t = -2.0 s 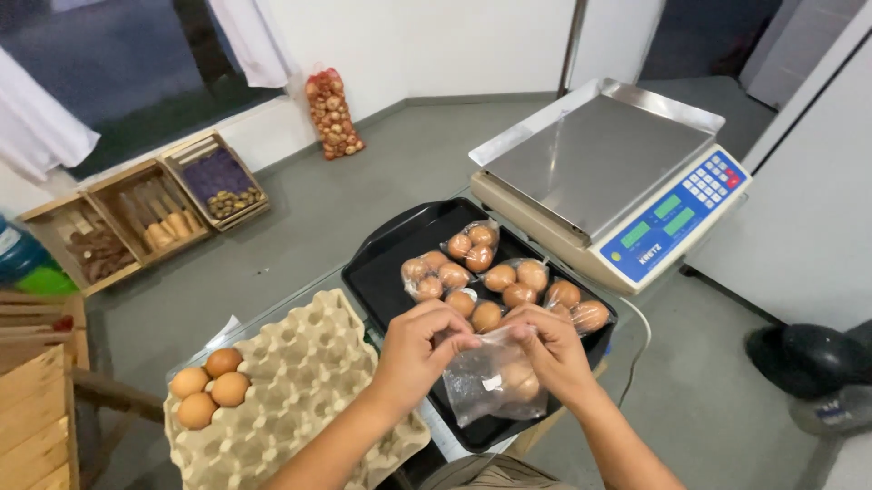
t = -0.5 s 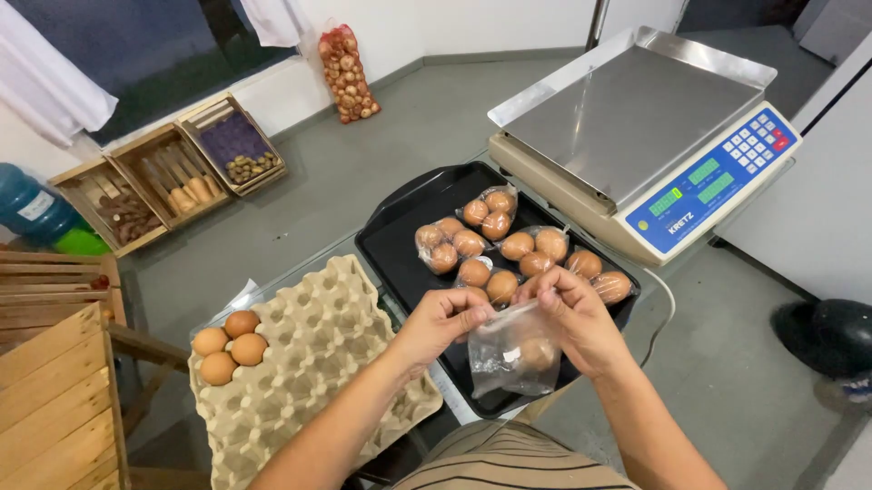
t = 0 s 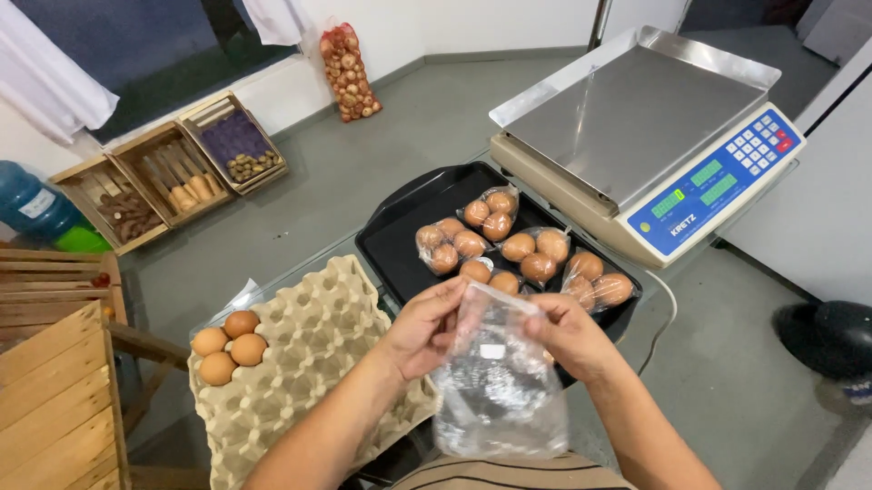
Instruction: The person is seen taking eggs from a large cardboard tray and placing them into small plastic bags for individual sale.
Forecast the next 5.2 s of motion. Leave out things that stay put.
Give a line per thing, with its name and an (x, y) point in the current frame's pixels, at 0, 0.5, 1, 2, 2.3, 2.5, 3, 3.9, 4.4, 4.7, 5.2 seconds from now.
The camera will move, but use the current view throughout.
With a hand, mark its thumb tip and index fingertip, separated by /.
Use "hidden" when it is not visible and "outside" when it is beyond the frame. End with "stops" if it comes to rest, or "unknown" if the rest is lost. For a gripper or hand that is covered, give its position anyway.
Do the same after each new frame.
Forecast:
clear plastic bag: (499, 374) (515, 380) (491, 348) (478, 349) (476, 350) (476, 350) (481, 352) (488, 358) (489, 353) (491, 355) (478, 365)
brown egg: (247, 348) (247, 348) (247, 348) (247, 348) (247, 348) (247, 348) (249, 347) (486, 353) (496, 358) (500, 360) (489, 371)
brown egg: (217, 367) (217, 367) (217, 367) (217, 367) (217, 367) (217, 367) (217, 367) (217, 367) (217, 364) (217, 362) (294, 332)
left hand: (461, 284)/(477, 295) (482, 330)/(484, 352) (470, 395)/(458, 363) (462, 394)/(464, 359) (328, 345)/(320, 308) (256, 368)/(236, 333) (261, 363)/(243, 336) (485, 374)/(490, 340) (289, 339)/(273, 317) (234, 362)/(201, 356) (309, 347)/(291, 317)
right hand: (524, 322)/(525, 322) (551, 342)/(523, 361) (500, 397)/(526, 375) (510, 375)/(482, 379) (510, 363)/(489, 358) (504, 369)/(496, 349) (526, 354)/(506, 362) (506, 365)/(503, 361) (528, 376)/(493, 347) (525, 377)/(499, 350) (507, 393)/(485, 363)

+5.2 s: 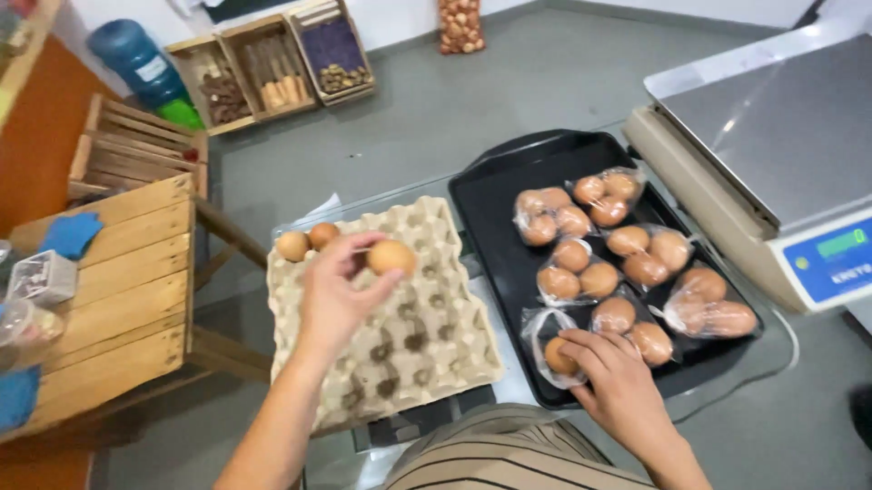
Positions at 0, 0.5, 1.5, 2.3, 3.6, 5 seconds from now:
clear plastic bag: (550, 346) (560, 360) (556, 359) (553, 351) (559, 320) (578, 351)
brown egg: (390, 259) (553, 328) (539, 342) (542, 337) (532, 322) hidden
dark brown egg: (324, 235) (324, 235) (324, 235) (324, 235) (324, 235) (593, 335)
left hand: (395, 277)/(386, 243) (553, 348)/(564, 308) (528, 367)/(540, 323) (533, 355)/(543, 322) (484, 304)/(523, 303) (589, 365)/(599, 319)
right hand: (571, 383)/(560, 347) (573, 390)/(570, 344) (570, 380)/(568, 349) (565, 377)/(563, 342) (603, 358)/(580, 355) (617, 368)/(597, 367)

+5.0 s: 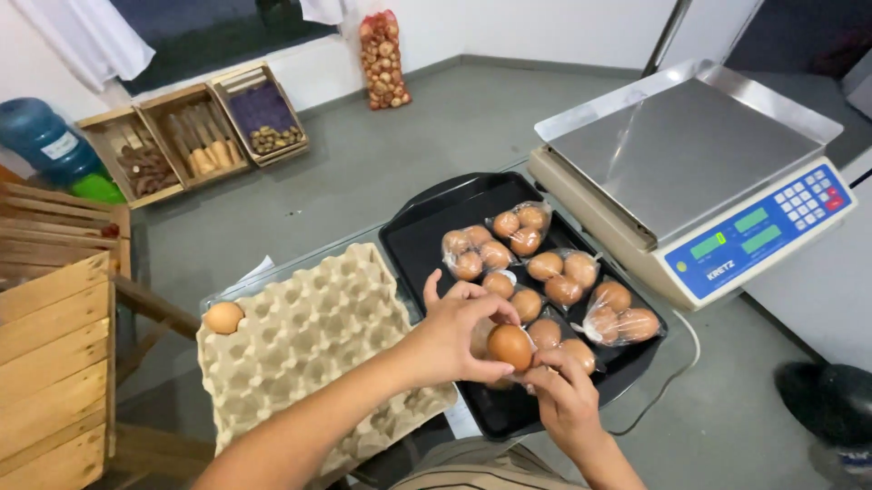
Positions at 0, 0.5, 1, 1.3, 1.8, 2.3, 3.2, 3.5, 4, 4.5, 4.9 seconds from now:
dark brown egg: (510, 347) (501, 345) (515, 360) (527, 359) (525, 355) (515, 362) (518, 362) (514, 359) stops
light brown egg: (222, 317) (222, 317) (222, 317) (222, 317) (222, 314) (471, 332) (489, 344) stops
left hand: (509, 374)/(513, 332) (507, 372)/(506, 325) (501, 379)/(509, 316) (336, 293)/(328, 270) (227, 326)/(222, 301) (467, 354)/(473, 306) (479, 366)/(500, 330) (473, 361)/(499, 329) (460, 339)/(492, 320) (479, 321)/(495, 318) (482, 351)/(479, 342)
right hand: (539, 374)/(523, 376) (519, 377)/(517, 363) (504, 376)/(513, 340) (517, 372)/(519, 342) (512, 370)/(521, 338) (510, 375)/(502, 356) (507, 376)/(513, 350) (502, 374)/(503, 347) (504, 376)/(504, 350) (504, 379)/(493, 351) (506, 373)/(495, 353)

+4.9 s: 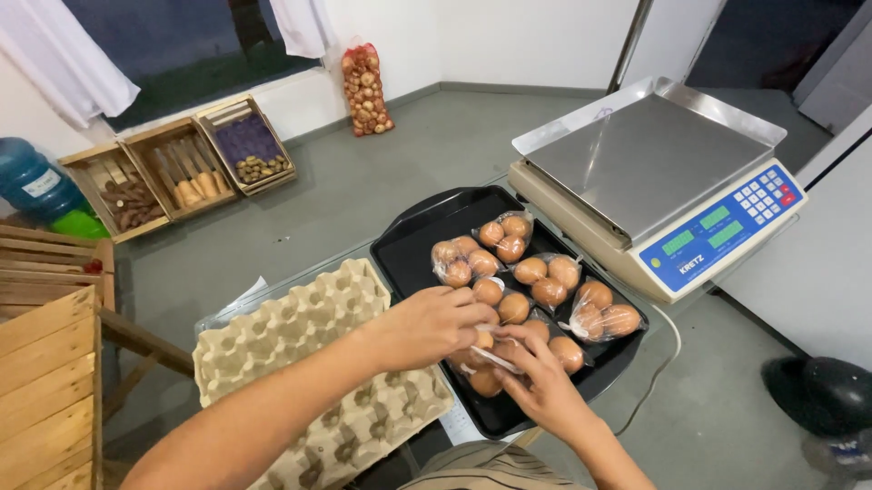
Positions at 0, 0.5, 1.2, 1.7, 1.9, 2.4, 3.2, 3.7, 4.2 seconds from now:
clear plastic bag: (484, 362) (493, 353) (491, 351) (502, 367) (492, 358) (477, 364) (498, 367) (497, 366) (482, 371)
left hand: (477, 348)/(474, 341) (455, 329)/(454, 339) (426, 329)/(444, 323) (470, 339)/(484, 343) (482, 340)/(502, 330) (496, 355)/(475, 344) (488, 342)/(485, 333) (487, 333)/(481, 332) (493, 348)/(484, 358)
right hand: (501, 370)/(489, 351) (516, 362)/(503, 356) (514, 358)/(542, 352) (520, 359)/(542, 367) (503, 382)/(518, 389) (483, 328)/(486, 327) (505, 325)/(501, 330) (497, 332)/(498, 343) (491, 350)/(493, 347)

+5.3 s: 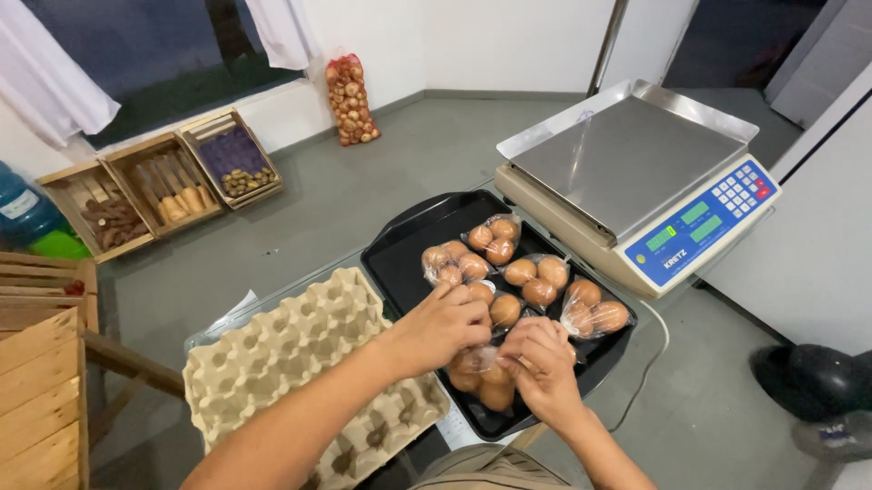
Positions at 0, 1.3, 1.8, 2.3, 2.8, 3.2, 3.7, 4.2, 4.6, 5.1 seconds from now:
left hand: (477, 340)/(473, 342) (498, 355)/(491, 352) (487, 356)/(480, 360) (467, 325)/(473, 337) (480, 341)/(475, 355) (488, 333)/(493, 339) (489, 350)/(485, 355) (478, 345)/(471, 345) (475, 345)/(484, 337) (478, 347)/(487, 340)
right hand: (499, 356)/(501, 357) (497, 345)/(494, 348) (486, 347)/(483, 349) (506, 352)/(506, 359) (501, 354)/(508, 358) (493, 337)/(493, 341) (489, 333)/(490, 338) (484, 330)/(482, 340) (488, 326)/(480, 334) (485, 349)/(506, 316)

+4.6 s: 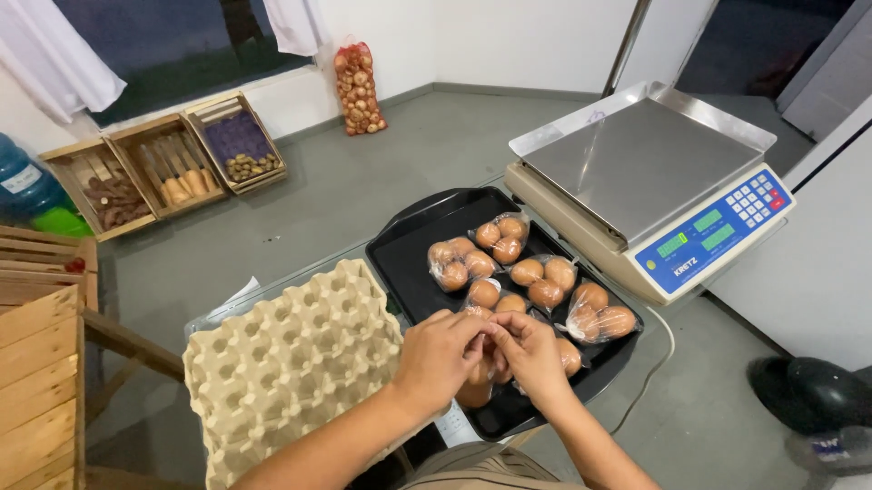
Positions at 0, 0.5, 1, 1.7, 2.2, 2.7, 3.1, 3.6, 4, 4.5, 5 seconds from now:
clear plastic bag: (478, 377) (479, 380) (477, 372) (482, 376) (475, 371) (469, 351) (398, 219) (400, 242) (404, 251) (408, 249) (398, 256)
left hand: (476, 341)/(486, 334) (479, 344)/(489, 336) (481, 338)/(481, 343) (480, 336)/(473, 344) (468, 336)/(463, 337) (465, 350)/(457, 307) (394, 217)/(366, 210) (394, 243)/(371, 235) (426, 263)/(380, 246) (428, 268)/(391, 246) (307, 432)/(287, 394)
right hand: (491, 323)/(482, 330) (487, 346)/(510, 314) (490, 340)/(503, 333) (483, 349)/(493, 357) (490, 344)/(497, 354) (510, 353)/(512, 352) (498, 368)/(499, 364) (493, 369)/(495, 368) (487, 370)/(489, 370) (483, 374)/(487, 377) (465, 382)/(470, 378)

